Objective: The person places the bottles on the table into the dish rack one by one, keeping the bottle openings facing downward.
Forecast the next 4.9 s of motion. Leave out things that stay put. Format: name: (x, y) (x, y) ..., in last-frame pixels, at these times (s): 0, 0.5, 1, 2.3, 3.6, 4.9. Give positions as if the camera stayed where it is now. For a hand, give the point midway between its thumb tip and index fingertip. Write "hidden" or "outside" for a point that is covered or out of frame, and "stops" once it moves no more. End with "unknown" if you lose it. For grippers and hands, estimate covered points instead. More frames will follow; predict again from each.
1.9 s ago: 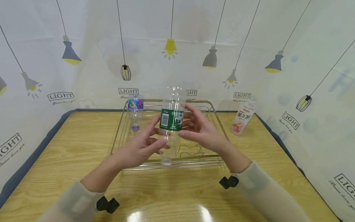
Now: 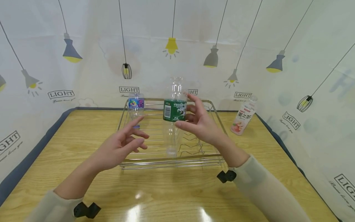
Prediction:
clear plastic bottle with green label: (175, 116) (179, 108) (176, 102) (150, 83) (155, 100) (153, 102)
left hand: (146, 126) (118, 135) (121, 141) stops
right hand: (180, 108) (186, 99) (182, 95) (158, 78) (161, 95) (158, 96)

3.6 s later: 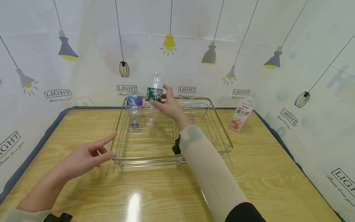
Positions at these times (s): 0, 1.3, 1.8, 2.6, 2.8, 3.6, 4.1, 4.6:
right hand: (159, 93) (156, 94) (155, 100) (155, 104) stops

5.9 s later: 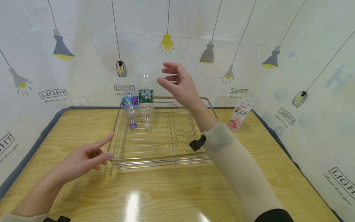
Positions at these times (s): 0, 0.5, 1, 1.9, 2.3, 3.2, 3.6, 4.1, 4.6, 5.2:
pink and white peach tea bottle: (240, 113) (240, 113) (240, 113) (240, 113) (240, 113) (241, 112) (244, 105) (237, 94) (218, 98) (186, 115)
left hand: (118, 142) (117, 142) (117, 142) (117, 142) (117, 142) (117, 141) (117, 141) (117, 141) (117, 132) (149, 123)
right hand: (162, 74) (191, 94) (220, 99) (255, 101) (246, 106) (243, 108) (245, 101) (239, 90) (221, 94) (190, 110)

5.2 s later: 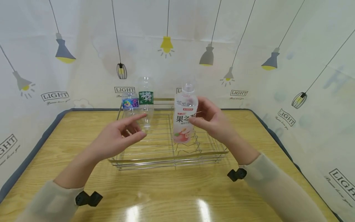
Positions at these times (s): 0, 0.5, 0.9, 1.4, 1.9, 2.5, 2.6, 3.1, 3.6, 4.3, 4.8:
pink and white peach tea bottle: (185, 116) (171, 122) (168, 124) (167, 124) (160, 121) (162, 119) (162, 119) (163, 120) (162, 126) (160, 130) (158, 128)
left hand: (149, 124) (164, 113) (167, 111) (165, 112) (152, 110) (146, 113) (146, 113) (145, 114) (151, 119) (162, 131) (161, 129)
right hand: (189, 111) (176, 115) (173, 117) (173, 118) (180, 119) (181, 124) (181, 124) (182, 123) (182, 124) (179, 127) (180, 119)

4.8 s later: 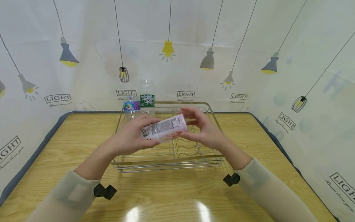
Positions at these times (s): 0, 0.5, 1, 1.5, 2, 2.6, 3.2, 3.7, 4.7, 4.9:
pink and white peach tea bottle: (159, 130) (157, 120) (161, 118) (163, 120) (162, 118) (167, 100) (165, 91) (161, 84) (157, 83) (158, 89)
left hand: (162, 131) (157, 118) (160, 117) (162, 118) (159, 118) (143, 127) (122, 136) (121, 143) stops
right hand: (181, 121) (181, 120) (172, 116) (170, 113) (169, 110) (174, 94) (172, 86) (168, 80) (163, 82) (165, 85)

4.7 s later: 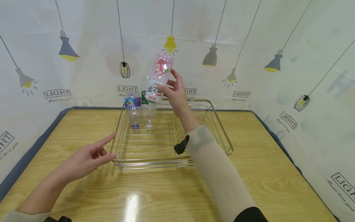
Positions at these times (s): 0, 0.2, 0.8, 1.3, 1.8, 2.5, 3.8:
pink and white peach tea bottle: (159, 80) (159, 86) (165, 95) (164, 100) (164, 105) stops
right hand: (165, 79) (167, 81) (170, 90) (169, 94) (169, 97) (168, 100) (171, 92)

